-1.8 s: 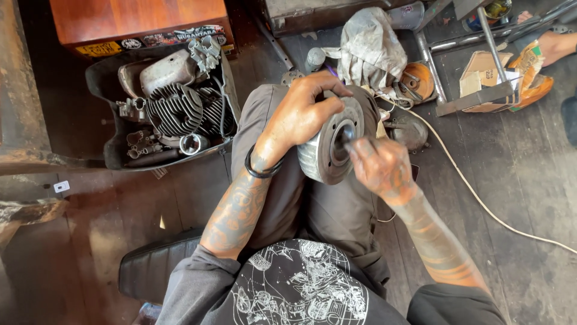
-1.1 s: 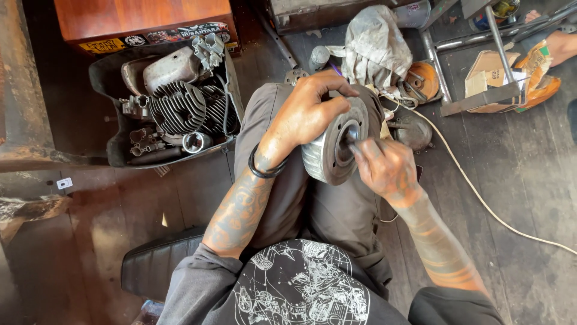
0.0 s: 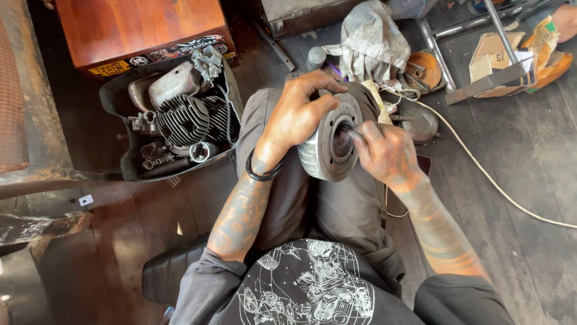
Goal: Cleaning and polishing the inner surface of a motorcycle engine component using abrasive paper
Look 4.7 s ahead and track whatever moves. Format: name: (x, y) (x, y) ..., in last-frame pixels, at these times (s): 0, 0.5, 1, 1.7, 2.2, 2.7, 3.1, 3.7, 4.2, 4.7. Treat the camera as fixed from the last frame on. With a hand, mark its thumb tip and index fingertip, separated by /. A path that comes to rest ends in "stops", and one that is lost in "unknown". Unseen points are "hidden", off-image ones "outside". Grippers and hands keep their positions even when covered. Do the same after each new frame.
round finned metal cylinder head: (333, 138) (332, 139) (337, 149) (338, 169) (319, 215) (295, 213) (298, 150) (309, 129) (301, 131) (293, 128)
folded piece of gray sandpaper: (351, 135) (356, 148) (435, 163) (456, 180) (481, 175) (514, 171) (486, 103) (342, 107) (332, 90) (310, 95)
left hand: (334, 103)/(343, 97) (333, 108)/(345, 98) (346, 126)/(343, 105) (324, 141)/(338, 121) (296, 184)/(327, 141) (272, 178)/(298, 123) (273, 104)/(301, 69) (283, 78)/(299, 67) (264, 102)/(290, 59) (258, 108)/(258, 58)
right hand: (352, 136)/(362, 134) (359, 150)/(361, 147) (446, 154)/(436, 156) (468, 176)/(462, 177) (497, 173)/(485, 177) (525, 170)/(515, 170) (481, 106)/(492, 89) (362, 115)/(347, 92) (336, 98)/(333, 91) (317, 102)/(317, 92)

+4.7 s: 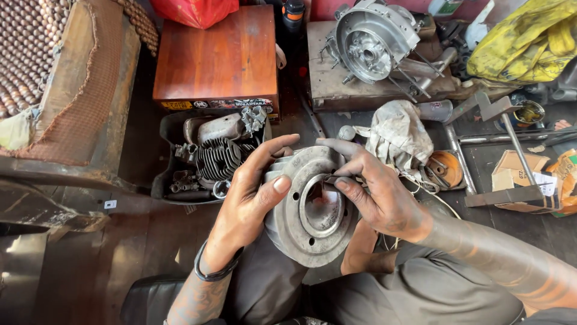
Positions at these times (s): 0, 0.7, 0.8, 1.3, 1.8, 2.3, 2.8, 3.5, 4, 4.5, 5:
round finned metal cylinder head: (314, 206) (309, 203) (312, 198) (323, 192) (321, 190) (322, 193) (323, 191) (322, 188) stops
folded piece of gray sandpaper: (334, 180) (323, 177) (325, 172) (337, 168) (330, 166) (335, 156) (331, 184) (328, 188) (339, 177) (342, 186) (344, 187)
left hand: (289, 185)/(298, 142) (312, 242)/(263, 167) (311, 235)/(267, 162) (315, 225)/(286, 152) (311, 221)/(281, 149) (315, 224)/(284, 152) (313, 221)/(283, 150) stops
right hand: (338, 186)/(340, 179) (328, 180)/(332, 171) (330, 173)/(330, 164) (343, 171)/(344, 155) (340, 181)/(333, 164) (336, 168)/(343, 158) (346, 189)/(339, 178) (348, 198)/(337, 186) (365, 194)/(340, 176) (366, 194)/(347, 182) (358, 198)/(351, 193)

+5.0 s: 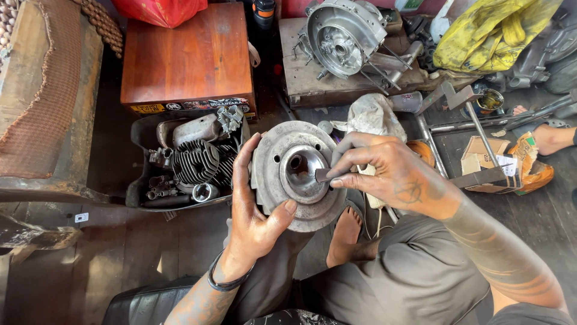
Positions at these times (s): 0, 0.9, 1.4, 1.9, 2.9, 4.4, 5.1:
folded piece of gray sandpaper: (324, 175) (327, 184) (323, 186) (322, 185) (336, 176) (335, 172) (331, 165)
right hand: (338, 185)/(331, 181) (346, 196)/(334, 187) (342, 202)/(326, 188) (344, 202)/(325, 189) (338, 185)/(352, 180) (352, 191)/(314, 177) (349, 173)/(341, 159)

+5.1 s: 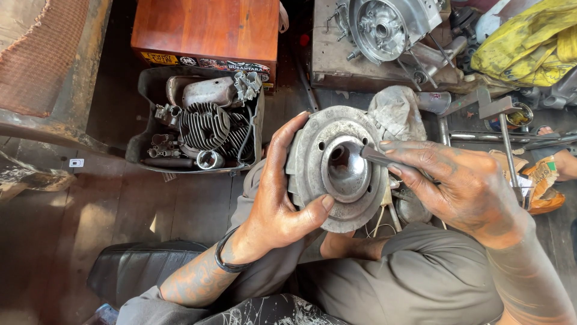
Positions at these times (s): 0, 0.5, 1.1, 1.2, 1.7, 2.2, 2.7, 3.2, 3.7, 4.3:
folded piece of gray sandpaper: (379, 158) (381, 159) (378, 142) (377, 139) (380, 135) (385, 146) (374, 148) (374, 148) (381, 152) (369, 164)
right hand: (396, 170)/(393, 153) (381, 177)/(385, 149) (383, 151)/(385, 134) (383, 148)/(381, 132) (377, 147)/(383, 137) (385, 153)/(389, 146) (386, 159)/(378, 154) (386, 157)/(383, 154) (393, 159)/(419, 161) (384, 176)/(374, 169)

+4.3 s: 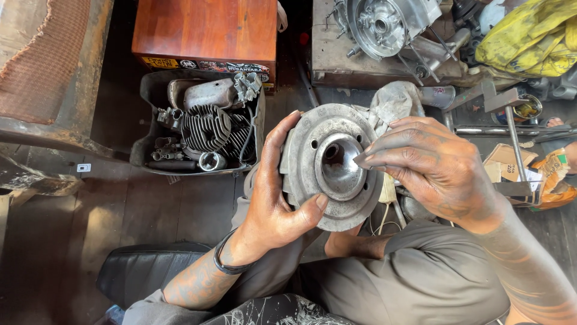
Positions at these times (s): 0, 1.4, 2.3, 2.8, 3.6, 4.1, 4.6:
round finned metal cylinder head: (333, 167) (331, 166) (322, 157) (312, 146) (323, 149) (322, 152) (319, 151)
folded piece of gray sandpaper: (363, 161) (371, 172) (370, 170) (363, 155) (365, 156) (374, 167) (376, 172)
left hand: (321, 201)/(297, 117) (321, 201)/(295, 116) (319, 194)/(287, 111) (304, 177)/(275, 101) (306, 177)/(284, 103) (302, 182)/(282, 107) (300, 183)/(278, 106)
right hand: (379, 172)/(369, 166) (378, 175)/(376, 165) (376, 181)/(361, 163) (371, 174)/(349, 150) (393, 169)/(367, 149) (392, 176)/(377, 157) (395, 183)/(383, 170)

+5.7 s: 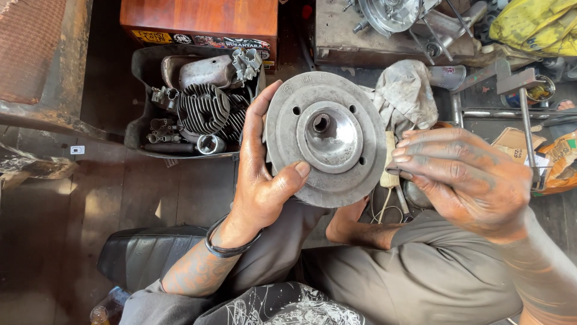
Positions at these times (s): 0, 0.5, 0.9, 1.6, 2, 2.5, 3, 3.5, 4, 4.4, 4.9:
round finned metal cylinder head: (325, 139) (331, 147) (334, 153) (339, 164) (340, 163) (341, 162) (343, 159) stops
folded piece of gray sandpaper: (395, 165) (411, 152) (418, 158) (379, 146) (368, 145) (368, 152) (358, 159) (369, 144) (368, 142) (377, 133) (374, 144)
left hand: (302, 172)/(278, 88) (316, 184)/(284, 94) (321, 192)/(290, 100) (337, 206)/(304, 112) (337, 205)/(307, 110) (336, 203)/(310, 107) (335, 197)/(308, 106) (333, 193)/(311, 102) (330, 193)/(311, 102) (330, 190)/(310, 100) (335, 191)/(313, 102)
right hand: (406, 170)/(403, 163) (420, 159)/(418, 136) (430, 157)/(419, 141) (391, 160)/(370, 152) (388, 152)/(369, 143) (386, 163)/(364, 148) (378, 168)/(356, 159) (381, 151)/(361, 140) (378, 156)/(357, 142) (377, 150)/(358, 137) (374, 166)/(358, 154)

